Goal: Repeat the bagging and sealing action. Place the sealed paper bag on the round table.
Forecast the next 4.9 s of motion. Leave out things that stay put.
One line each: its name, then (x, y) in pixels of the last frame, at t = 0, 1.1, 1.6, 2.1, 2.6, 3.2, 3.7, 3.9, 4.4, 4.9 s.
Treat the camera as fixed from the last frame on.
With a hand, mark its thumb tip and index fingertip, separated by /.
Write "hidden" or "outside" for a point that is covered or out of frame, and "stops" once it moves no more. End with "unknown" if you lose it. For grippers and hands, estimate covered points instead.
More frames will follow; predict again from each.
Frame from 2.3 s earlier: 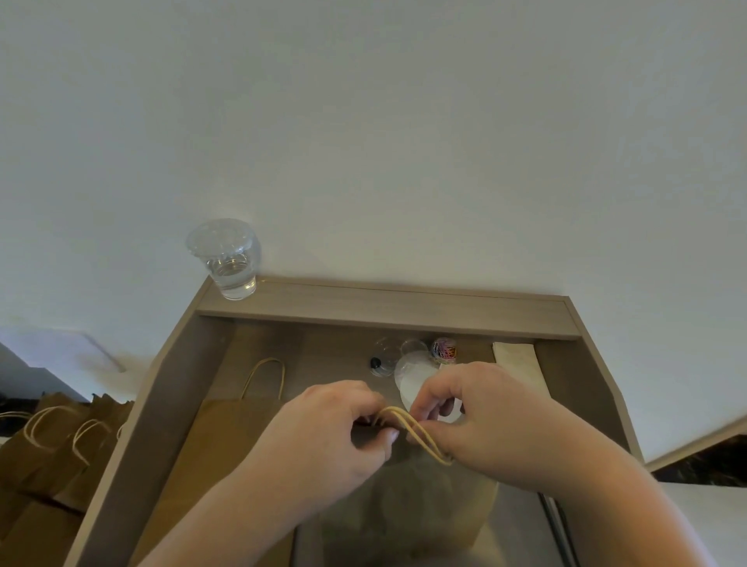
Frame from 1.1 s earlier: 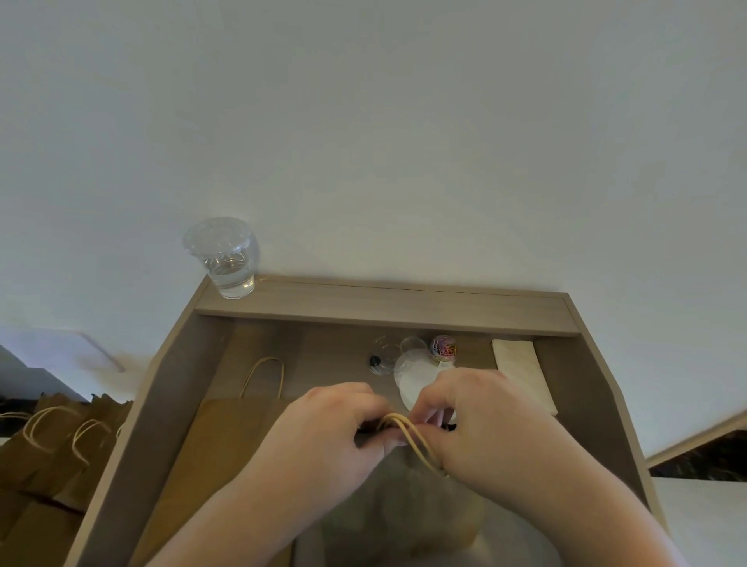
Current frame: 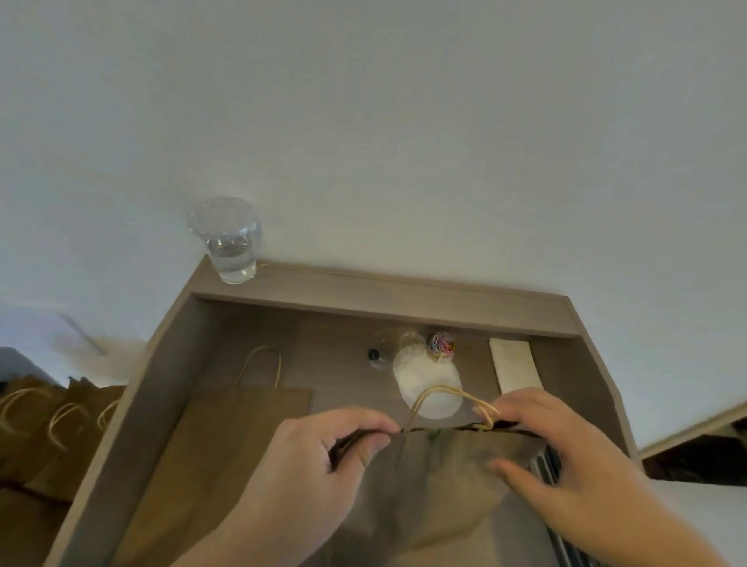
brown paper bag: (426, 491) hidden hidden hidden outside (22, 556) outside (40, 566) (36, 558) (40, 553)

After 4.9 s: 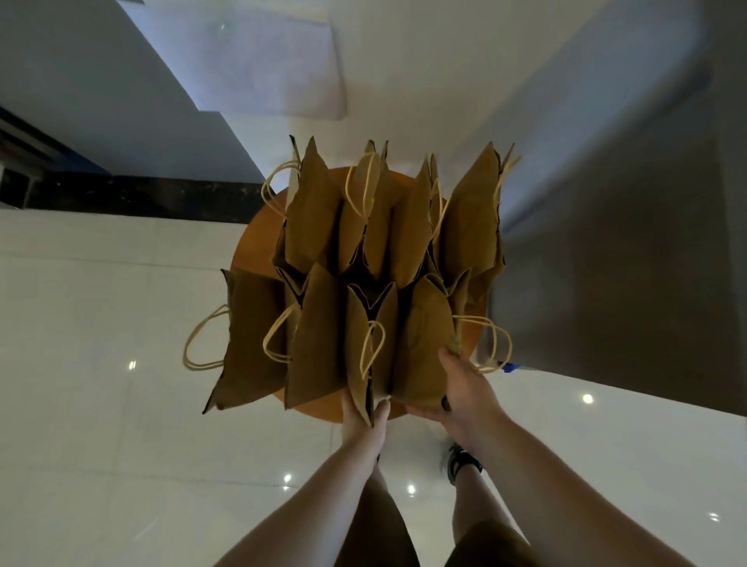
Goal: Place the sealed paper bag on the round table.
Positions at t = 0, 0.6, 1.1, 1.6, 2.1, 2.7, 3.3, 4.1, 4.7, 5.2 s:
brown paper bag: (430, 341) (425, 324) (433, 330) (435, 331) (443, 340) (448, 340) (459, 423) (434, 351) (424, 334) (450, 330)
left hand: (388, 397)/(353, 381) (383, 379)/(371, 377) (325, 420)/(325, 412) (328, 384)/(325, 378) (298, 373)/(291, 369) (346, 431)/(354, 433) (449, 444)/(413, 380) (428, 399)/(417, 382) (408, 398)/(411, 386) (419, 415)/(406, 377)
right hand: (441, 350)/(445, 348) (430, 336)/(445, 330) (424, 354)/(436, 339) (426, 358)/(437, 345) (447, 370)/(463, 341) (474, 349)/(469, 356) (508, 415)/(485, 402) (478, 345)/(477, 360) (459, 354)/(453, 363) (500, 354)/(503, 328)

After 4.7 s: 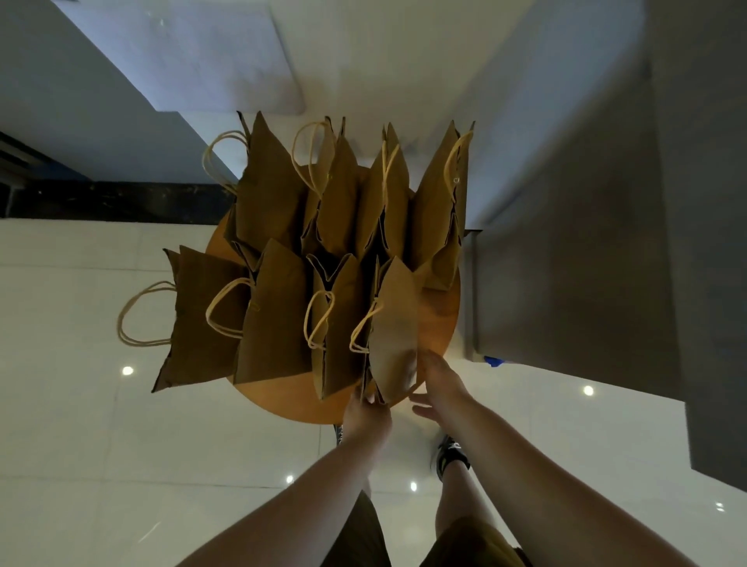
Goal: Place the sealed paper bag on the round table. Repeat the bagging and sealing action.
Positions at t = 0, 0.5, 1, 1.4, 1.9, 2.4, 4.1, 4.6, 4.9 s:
brown paper bag: (391, 331) (429, 321) stops
left hand: (375, 396)/(379, 384) (366, 414)/(357, 375) unknown
right hand: (425, 350)/(422, 360) (440, 350)/(451, 322) outside outside outside unknown

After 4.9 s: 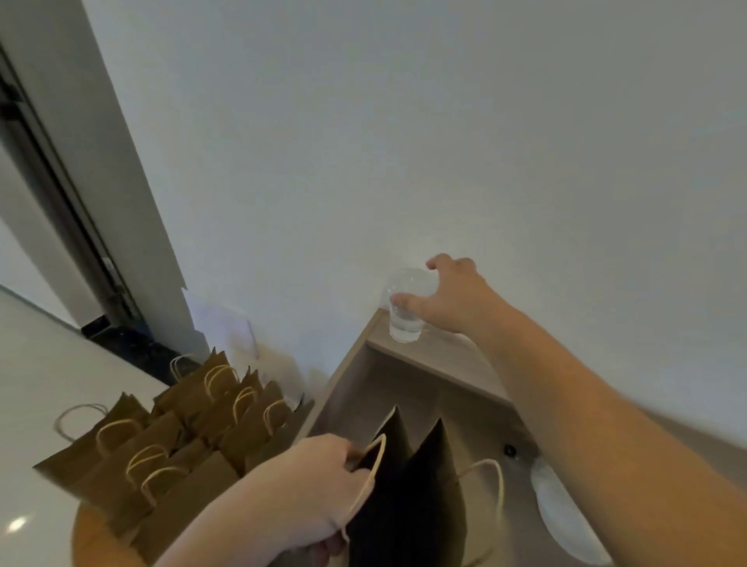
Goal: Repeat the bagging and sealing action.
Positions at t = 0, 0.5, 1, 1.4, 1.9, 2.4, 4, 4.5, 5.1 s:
brown paper bag: (409, 503) (397, 502) (449, 544) outside (381, 558) outside outside outside outside
clear lidded plastic cup: (409, 304) (412, 319) (500, 423) (465, 521) (428, 535) hidden outside stops
left hand: (367, 467)/(359, 481) (380, 473)/(383, 473) (394, 482)/(394, 517) (406, 484)/(402, 518) (385, 495)/(381, 515) (400, 496)/(393, 527) (564, 525)/(543, 526) (522, 501)/(512, 514) (540, 507)/(532, 511)
right hand: (392, 297)/(425, 268) (385, 306)/(420, 268) (476, 422)/(506, 336) outside/(434, 443) outside/(414, 479) (420, 557)/(427, 500) outside outside (634, 532)/(627, 525)

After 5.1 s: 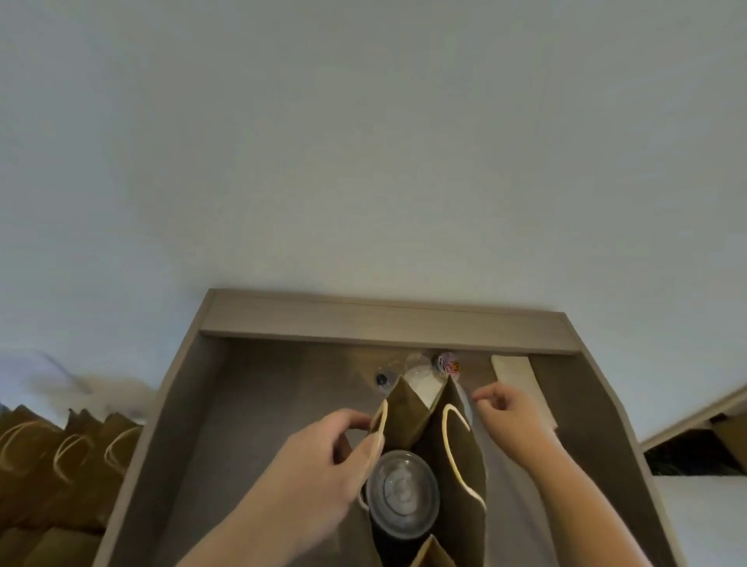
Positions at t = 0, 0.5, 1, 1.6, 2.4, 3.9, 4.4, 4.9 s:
brown paper bag: (430, 485) (431, 472) (431, 473) (418, 497) (440, 504) (434, 557) (416, 547) (440, 501)
white paper napkin: (523, 386) (523, 386) (523, 386) (523, 386) (523, 386) (426, 473) (416, 509) (416, 509)
left hand: (386, 431)/(384, 435) (381, 433)/(379, 427) (385, 435)/(382, 428) (357, 420)/(387, 387) (393, 418)/(396, 406) (384, 454)/(385, 424) (374, 439)/(381, 422) (379, 455)/(398, 429)
right hand: (473, 405)/(468, 402) (448, 362)/(452, 373) (468, 353)/(467, 369) outside (504, 432)/(497, 416) (378, 484)/(350, 472) (408, 442)/(397, 420) outside/(425, 561)

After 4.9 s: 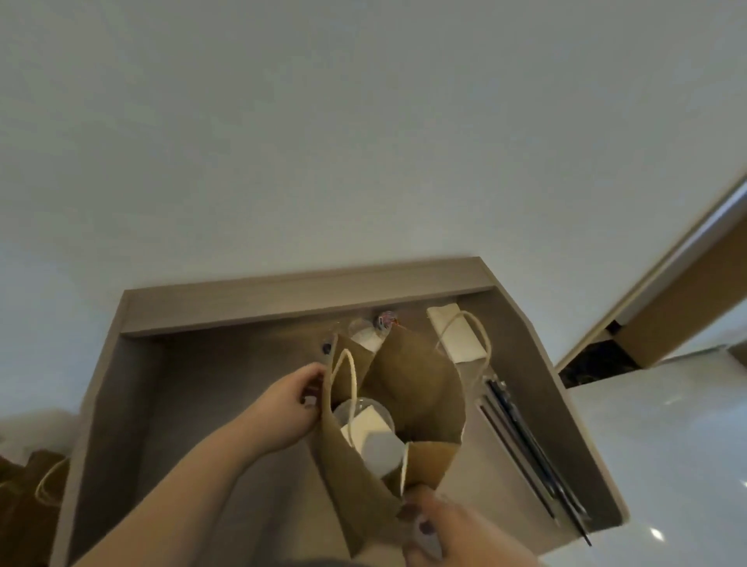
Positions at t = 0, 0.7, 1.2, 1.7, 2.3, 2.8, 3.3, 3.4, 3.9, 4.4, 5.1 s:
brown paper bag: (391, 433) (376, 458) (390, 475) (396, 475) (386, 473) (388, 461) (386, 444) (392, 444) stops
clear lidded plastic cup: (362, 421) (346, 459) hidden hidden hidden hidden hidden hidden hidden hidden hidden
white paper napkin: (373, 442) (383, 450) (381, 452) (379, 454) hidden hidden hidden hidden (376, 424) (376, 424) hidden
yellow paper clip: hidden hidden hidden hidden hidden hidden hidden hidden hidden (492, 353) (408, 448)
left hand: (331, 408)/(345, 381) (339, 524)/(306, 477) (335, 469)/(327, 452) (340, 492)/(319, 414) (348, 480)/(327, 440) (340, 454)/(330, 441) (330, 437)/(322, 413) (330, 439)/(311, 398) (341, 450)/(318, 386) (320, 432)/(316, 406) (412, 460)/(401, 460)
right hand: (389, 522)/(384, 484) (435, 457)/(437, 430) (409, 449)/(400, 436) (413, 460)/(387, 420) (411, 447)/(393, 424) (406, 427)/(400, 408) (464, 414)/(459, 412) (458, 426)/(464, 425) (451, 413)/(450, 406) (511, 347)/(492, 346) (426, 448)/(397, 422)

